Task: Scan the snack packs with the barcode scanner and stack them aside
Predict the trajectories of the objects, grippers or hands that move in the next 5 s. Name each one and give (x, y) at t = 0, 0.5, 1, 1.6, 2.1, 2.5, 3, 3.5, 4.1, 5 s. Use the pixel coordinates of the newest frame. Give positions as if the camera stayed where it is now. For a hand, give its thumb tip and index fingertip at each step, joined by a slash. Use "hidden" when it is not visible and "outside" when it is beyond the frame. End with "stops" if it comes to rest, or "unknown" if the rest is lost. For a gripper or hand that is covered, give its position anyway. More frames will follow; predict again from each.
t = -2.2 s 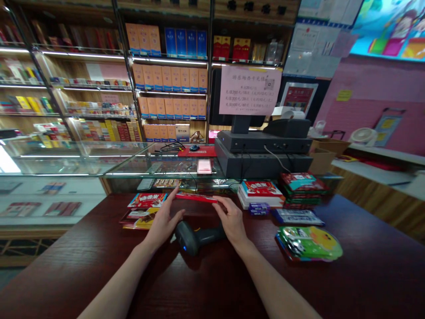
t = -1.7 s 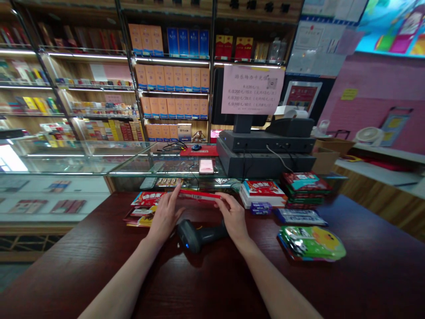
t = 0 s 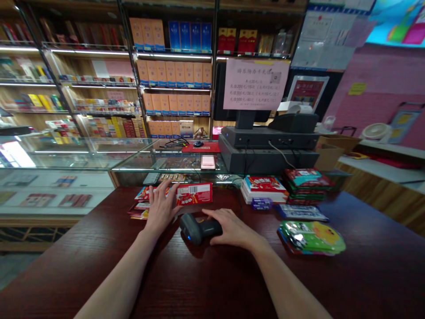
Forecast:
red snack pack: (193, 194) (191, 193) (190, 192) (190, 192) (190, 192) (190, 192) (197, 195) (198, 196) (202, 192) (204, 195)
black barcode scanner: (200, 229) (201, 225) (208, 214) (207, 216) (201, 230) stops
left hand: (179, 203)/(178, 184) (176, 202)/(176, 184) (174, 201)/(174, 183) (174, 201)/(174, 183) (174, 201)/(174, 183) (175, 201)/(175, 183) (180, 202)/(180, 183) (181, 205)/(181, 181) (183, 200)/(185, 187) (187, 204)/(188, 195)
right hand: (210, 245)/(201, 211) (209, 236)/(202, 214) (216, 223)/(210, 207) (214, 227)/(209, 211) (210, 242)/(202, 222) (210, 245)/(202, 223) (220, 207)/(216, 193) (216, 210)/(214, 195) (219, 201)/(217, 191) (220, 206)/(221, 195)

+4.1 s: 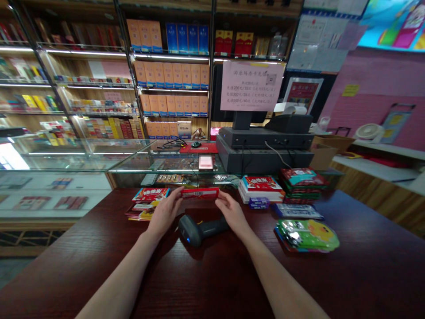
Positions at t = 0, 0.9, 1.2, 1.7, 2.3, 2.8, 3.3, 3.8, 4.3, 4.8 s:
red snack pack: (200, 192) (201, 195) (201, 196) (201, 199) (196, 198) (177, 190) (157, 185) (152, 188) (152, 191) (153, 192)
left hand: (181, 200)/(183, 188) (185, 204)/(186, 196) (184, 207)/(184, 188) (182, 207)/(184, 186) (175, 205)/(181, 187) (156, 196)/(161, 179) (140, 190)/(143, 175) (136, 195)/(141, 179) (133, 201)/(141, 184) (136, 200)/(145, 188)
right hand: (216, 201)/(215, 191) (217, 206)/(219, 195) (220, 209)/(220, 186) (220, 211)/(220, 185) (217, 208)/(213, 186) (195, 200)/(193, 179) (173, 195)/(172, 175) (165, 198)/(165, 178) (164, 200)/(164, 183) (163, 202)/(168, 190)

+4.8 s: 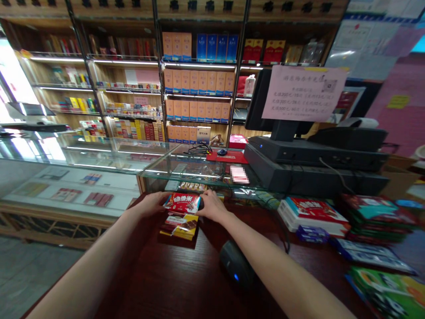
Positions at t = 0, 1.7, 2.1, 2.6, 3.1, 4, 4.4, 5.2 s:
left hand: (166, 209)/(175, 196) (169, 208)/(172, 201) (168, 208)/(173, 201) (170, 207)/(174, 203) (176, 202)/(181, 197) (249, 213)/(253, 203) (275, 221)/(280, 202) (299, 231)/(302, 209)

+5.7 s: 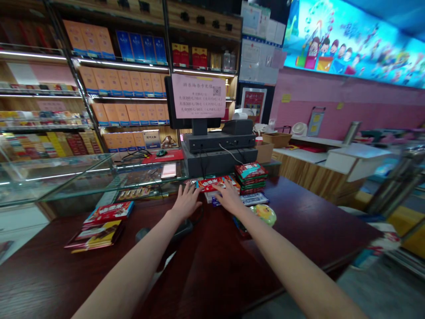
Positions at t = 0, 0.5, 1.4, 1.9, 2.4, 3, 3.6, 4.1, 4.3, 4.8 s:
red snack pack: (211, 185) (205, 186) (176, 192) (168, 194) (165, 200) (160, 202) (162, 205) (161, 207) (161, 207) (154, 204)
left hand: (199, 203)/(202, 188) (194, 204)/(198, 191) (158, 207)/(165, 198) (145, 209)/(157, 200) (146, 210)/(154, 203) (140, 209)/(145, 200) (145, 212)/(146, 195) (147, 217)/(144, 193) (147, 218)/(145, 195) (140, 215)/(138, 194)
right hand: (217, 195)/(213, 185) (211, 199)/(208, 186) (181, 208)/(179, 193) (174, 210)/(170, 197) (180, 207)/(170, 197) (178, 201)/(172, 195) (178, 198)/(176, 193) (176, 198)/(174, 193) (177, 198)/(174, 193) (177, 203)/(178, 189)

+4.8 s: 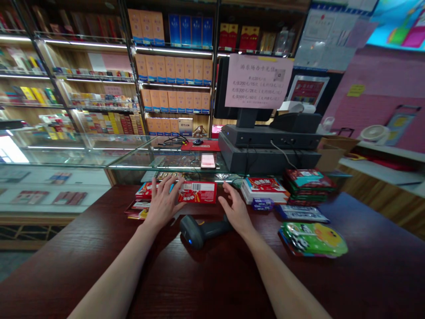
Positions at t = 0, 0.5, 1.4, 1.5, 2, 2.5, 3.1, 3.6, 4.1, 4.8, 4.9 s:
red snack pack: (197, 192) (189, 187) (188, 187) (188, 187) (188, 188) (188, 188) (192, 188) (199, 193) (198, 192) (201, 188) (202, 188)
black barcode scanner: (200, 231) (199, 231) (204, 212) (206, 209) (204, 212) (201, 226) stops
left hand: (184, 200)/(184, 179) (178, 197)/(175, 177) (176, 197)/(176, 177) (176, 197)/(176, 177) (176, 197)/(175, 177) (177, 197)/(175, 177) (180, 198)/(177, 177) (186, 200)/(186, 181) (183, 199)/(184, 178) (184, 195)/(183, 180) (185, 195)/(184, 182)
right hand: (221, 198)/(223, 182) (214, 243)/(204, 209) (212, 224)/(206, 206) (213, 222)/(207, 204) (212, 224)/(207, 207) (211, 238)/(203, 219) (210, 218)/(206, 203) (216, 206)/(216, 190) (215, 206)/(215, 189) (217, 201)/(217, 188) (218, 199)/(218, 189)

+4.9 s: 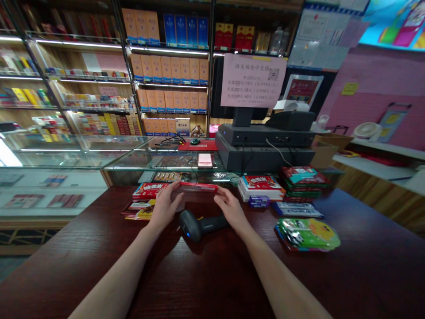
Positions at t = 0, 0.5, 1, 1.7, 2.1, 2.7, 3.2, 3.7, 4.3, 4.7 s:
red snack pack: (199, 187) (203, 189) (202, 190) (203, 192) (201, 192) (188, 189) (165, 185) (154, 185) (154, 186) (153, 188)
left hand: (182, 194)/(181, 182) (186, 194)/(184, 191) (188, 198)/(185, 190) (184, 199)/(183, 183) (182, 201)/(182, 179) (166, 198)/(172, 176) (144, 197)/(148, 175) (135, 197)/(141, 177) (135, 196)/(142, 178) (135, 196)/(144, 180)
right hand: (215, 197)/(215, 187) (218, 196)/(220, 188) (218, 203)/(221, 186) (217, 208)/(222, 182) (219, 208)/(219, 181) (207, 202)/(206, 176) (182, 198)/(182, 173) (170, 198)/(171, 176) (165, 198)/(168, 179) (163, 199)/(168, 180)

